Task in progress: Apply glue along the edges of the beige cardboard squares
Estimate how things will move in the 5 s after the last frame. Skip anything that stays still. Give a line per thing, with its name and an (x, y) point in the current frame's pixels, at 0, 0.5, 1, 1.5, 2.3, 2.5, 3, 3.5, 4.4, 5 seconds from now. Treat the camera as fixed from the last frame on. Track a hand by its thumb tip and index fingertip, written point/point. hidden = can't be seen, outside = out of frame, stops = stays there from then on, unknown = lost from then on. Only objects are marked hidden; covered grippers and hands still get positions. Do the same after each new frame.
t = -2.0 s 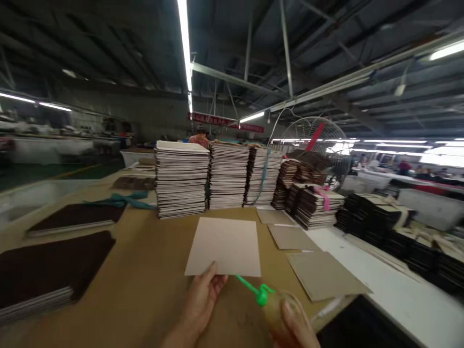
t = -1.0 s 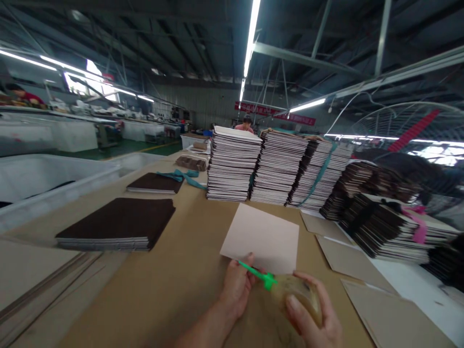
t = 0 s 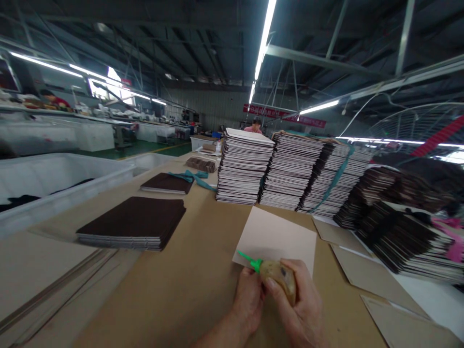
beige cardboard square: (276, 243) (276, 243) (278, 243) (277, 244) (276, 243) (276, 244) (275, 243) (274, 245) (271, 253) (271, 253)
glue bottle with green nozzle: (278, 278) (276, 279) (275, 280) (275, 282) (286, 260) (281, 271) (286, 260) (288, 256) (301, 238) (299, 240)
right hand: (274, 278)/(279, 265) (272, 280)/(274, 268) (271, 282)/(274, 271) (272, 281)/(275, 269) (282, 263)/(288, 252) (279, 268)/(282, 258) (281, 262)/(286, 252) (284, 256)/(289, 246) (298, 236)/(304, 228) (297, 239)/(303, 231)

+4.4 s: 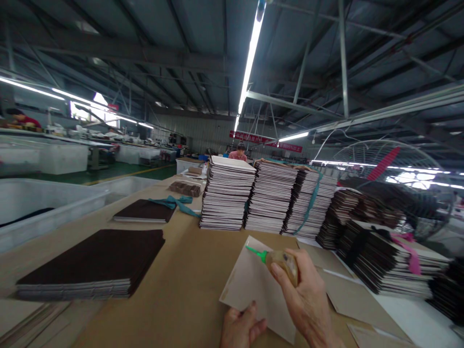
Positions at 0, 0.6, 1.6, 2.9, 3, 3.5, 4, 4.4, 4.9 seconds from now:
glue bottle with green nozzle: (282, 266) (281, 268) (308, 275) (340, 300) (339, 298) (338, 297) (358, 311) (356, 309) (367, 317)
right hand: (279, 263)/(285, 255) (279, 267)/(284, 258) (303, 272)/(308, 265) (335, 294)/(339, 293) (337, 295)/(341, 293) (331, 291)/(336, 289) (350, 305)/(357, 306) (349, 304)/(355, 302) (359, 311)/(366, 310)

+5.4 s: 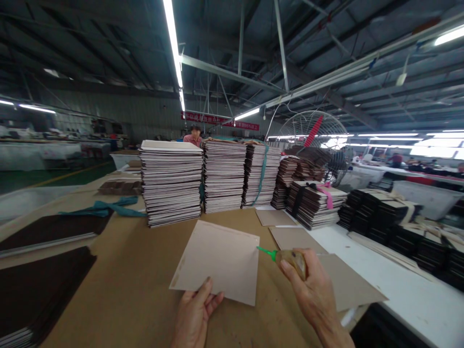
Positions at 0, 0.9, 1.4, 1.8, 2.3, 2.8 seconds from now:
glue bottle with green nozzle: (291, 264) (289, 284) (289, 293) (290, 286) (288, 296) (291, 306)
right hand: (286, 260)/(292, 257) (285, 280)/(290, 275) (283, 291)/(289, 284) (285, 287)/(289, 279) (283, 299)/(288, 292) (284, 302)/(287, 296)

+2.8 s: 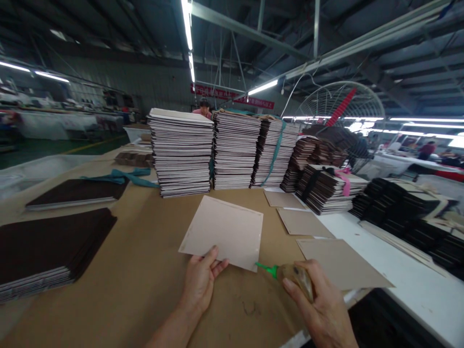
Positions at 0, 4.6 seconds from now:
beige cardboard square: (224, 232) (407, 227)
left hand: (218, 250)/(214, 248) (365, 245)/(355, 252)

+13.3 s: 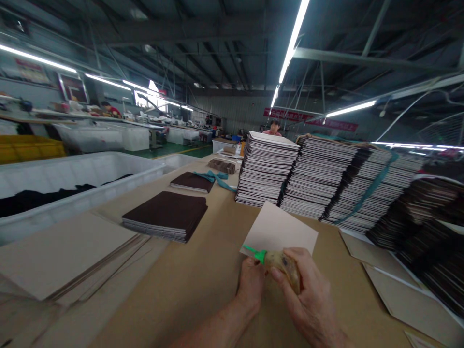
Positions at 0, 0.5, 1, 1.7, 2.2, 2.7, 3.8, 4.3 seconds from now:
beige cardboard square: (280, 237) (280, 238) (281, 239) (282, 240) (282, 241) (282, 242) (282, 248) (283, 249)
glue bottle with green nozzle: (282, 269) (282, 270) (286, 268) (292, 264) (301, 255) (295, 264) (321, 239) (324, 236)
right hand: (277, 270)/(280, 259) (280, 270)/(282, 260) (280, 270)/(283, 259) (290, 263)/(293, 253) (295, 255)/(301, 244) (295, 262)/(297, 251) (319, 234)/(326, 224) (318, 234)/(325, 224)

